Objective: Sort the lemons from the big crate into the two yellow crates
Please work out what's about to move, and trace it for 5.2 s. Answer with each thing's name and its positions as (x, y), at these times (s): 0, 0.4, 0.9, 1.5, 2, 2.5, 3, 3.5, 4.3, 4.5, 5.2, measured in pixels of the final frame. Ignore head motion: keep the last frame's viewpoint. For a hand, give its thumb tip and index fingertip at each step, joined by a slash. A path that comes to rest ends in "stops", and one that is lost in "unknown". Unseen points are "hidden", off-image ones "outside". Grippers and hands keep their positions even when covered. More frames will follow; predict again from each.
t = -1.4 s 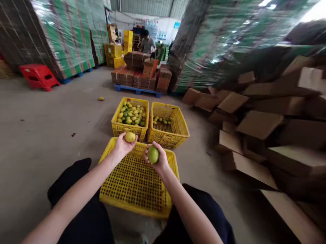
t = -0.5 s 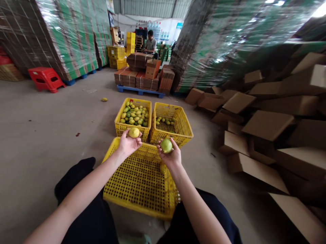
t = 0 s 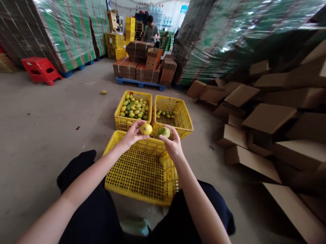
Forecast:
yellow lemon: (146, 129) (147, 131) (146, 131) (145, 129) (143, 129) (145, 129) (146, 129) (144, 129) (141, 132) (143, 132) (149, 138)
green lemon: (164, 133) (159, 134) (160, 135) (158, 133) (159, 135) (156, 136) (159, 133) (160, 135) (154, 142) (159, 141) (158, 147)
left hand: (150, 137)/(144, 124) (150, 141)/(146, 126) (148, 128)/(145, 129) (148, 132)/(142, 126) (148, 137)/(140, 124) (149, 138)/(143, 125) (149, 133)/(144, 125) (141, 121)/(147, 128) (138, 127)/(146, 135) (139, 127)/(146, 134) (151, 139)/(150, 136)
right hand: (157, 135)/(163, 127) (153, 140)/(161, 128) (163, 127)/(159, 130) (158, 133)/(163, 127) (154, 139)/(160, 131) (152, 139)/(155, 133) (153, 137)/(160, 129) (164, 126)/(159, 132) (153, 136)/(153, 139) (158, 133)/(155, 140) (155, 138)/(155, 142)

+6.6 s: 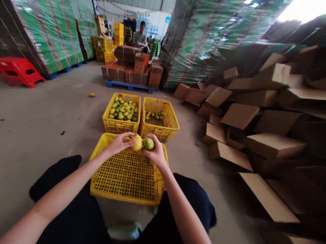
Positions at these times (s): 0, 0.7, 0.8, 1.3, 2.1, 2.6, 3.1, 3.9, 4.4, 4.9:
yellow lemon: (137, 142) (137, 143) (137, 143) (135, 139) (132, 140) (130, 135) (134, 134) (135, 132) (134, 135) (134, 136)
green lemon: (149, 144) (149, 143) (148, 143) (147, 144) (148, 147) (150, 140) (151, 137) (154, 136) (147, 139) (147, 139)
left hand: (138, 142)/(138, 137) (137, 140)/(140, 135) (137, 141)/(140, 135) (135, 132)/(139, 134) (135, 132)/(136, 132) (127, 132)/(135, 131) (131, 126)/(140, 135) (133, 129)/(137, 129) (139, 143)/(137, 128) (139, 145)/(139, 130)
right hand: (142, 149)/(144, 140) (142, 149)/(145, 140) (142, 148)/(145, 141) (140, 140)/(146, 140) (149, 137)/(148, 136) (152, 141)/(152, 137) (155, 132)/(147, 136) (159, 133)/(148, 132) (141, 145)/(145, 132) (143, 143)/(148, 135)

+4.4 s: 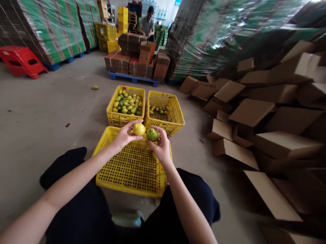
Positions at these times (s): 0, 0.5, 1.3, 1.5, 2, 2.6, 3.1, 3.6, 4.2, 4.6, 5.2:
yellow lemon: (139, 129) (139, 131) (142, 127) (142, 127) (141, 123) (141, 126) (140, 123) (137, 127) (138, 127) (138, 132) (138, 136)
green lemon: (152, 134) (153, 134) (156, 130) (156, 128) (152, 127) (153, 131) (151, 129) (148, 133) (150, 133) (149, 135) (150, 137)
left hand: (144, 139)/(142, 122) (144, 140)/(144, 125) (142, 135)/(137, 122) (140, 135)/(139, 121) (137, 123)/(138, 121) (140, 129)/(139, 122) (135, 124)/(135, 120) (140, 131)/(139, 129) (142, 132)/(136, 123) (146, 138)/(140, 129) (144, 148)/(141, 131)
right hand: (146, 140)/(151, 127) (148, 139)/(154, 130) (150, 137)/(161, 130) (154, 136)/(161, 129) (156, 131)/(155, 128) (153, 133)/(154, 130) (155, 132)/(155, 131) (151, 133)/(145, 133) (153, 133)/(150, 131) (143, 137)/(144, 132) (142, 146)/(144, 132)

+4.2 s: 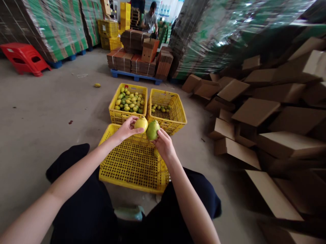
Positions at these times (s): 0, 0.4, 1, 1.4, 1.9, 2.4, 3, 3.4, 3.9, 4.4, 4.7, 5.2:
yellow lemon: (141, 125) (142, 129) (142, 133) (143, 136) (142, 142) (143, 130) (142, 130) (140, 128) (140, 127) (141, 130) (142, 131) (141, 127)
green lemon: (153, 130) (152, 133) (153, 134) (154, 135) (156, 137) (154, 134) (155, 135) (152, 132) (156, 129) (154, 132) stops
left hand: (145, 129)/(140, 121) (149, 135)/(143, 126) (148, 145)/(144, 129) (148, 151)/(145, 132) (147, 154)/(143, 139) (147, 131)/(146, 128) (142, 127)/(144, 129) (140, 121)/(142, 131) (139, 131)/(140, 122) (139, 138)/(142, 123) (140, 139)/(142, 124) (140, 131)/(140, 122)
right hand: (156, 130)/(153, 129) (146, 134)/(147, 129) (145, 143)/(147, 129) (144, 150)/(149, 130) (143, 153)/(152, 128) (153, 129)/(152, 134) (158, 126)/(149, 133) (157, 124)/(145, 135) (150, 135)/(158, 124) (148, 138)/(152, 126) (149, 138)/(151, 126) (146, 138)/(155, 128)

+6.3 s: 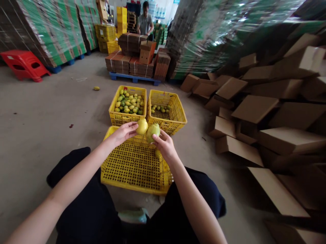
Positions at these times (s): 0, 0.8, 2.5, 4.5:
yellow lemon: (142, 126) (144, 131) (137, 111) hidden
green lemon: (153, 133) (154, 135) (166, 143) hidden
shallow empty yellow crate: (136, 161) (136, 161) (136, 161) (147, 156)
left hand: (139, 125)/(139, 124) (141, 129)/(141, 129) (131, 106)/(129, 110) (112, 146)/(109, 149)
right hand: (151, 134)/(151, 129) (156, 129)/(150, 131) (167, 136)/(164, 135) (160, 138)/(161, 138)

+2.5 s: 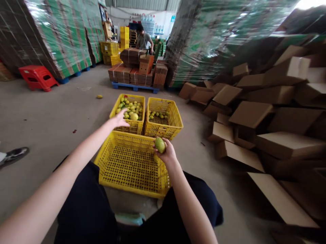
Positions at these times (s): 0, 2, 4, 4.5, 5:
shallow empty yellow crate: (133, 165) (144, 159) (206, 201) (206, 201) hidden
yellow crate heaped with lemons: hidden (61, 136) (72, 138) (73, 138) (75, 137)
small dark yellow lemon: (150, 153) (150, 153) hidden (144, 150) (108, 141)
left hand: (128, 112)/(128, 116) (111, 149)/(109, 153) (96, 149)/(92, 144) (83, 136)/(81, 138) (41, 146)/(41, 150)

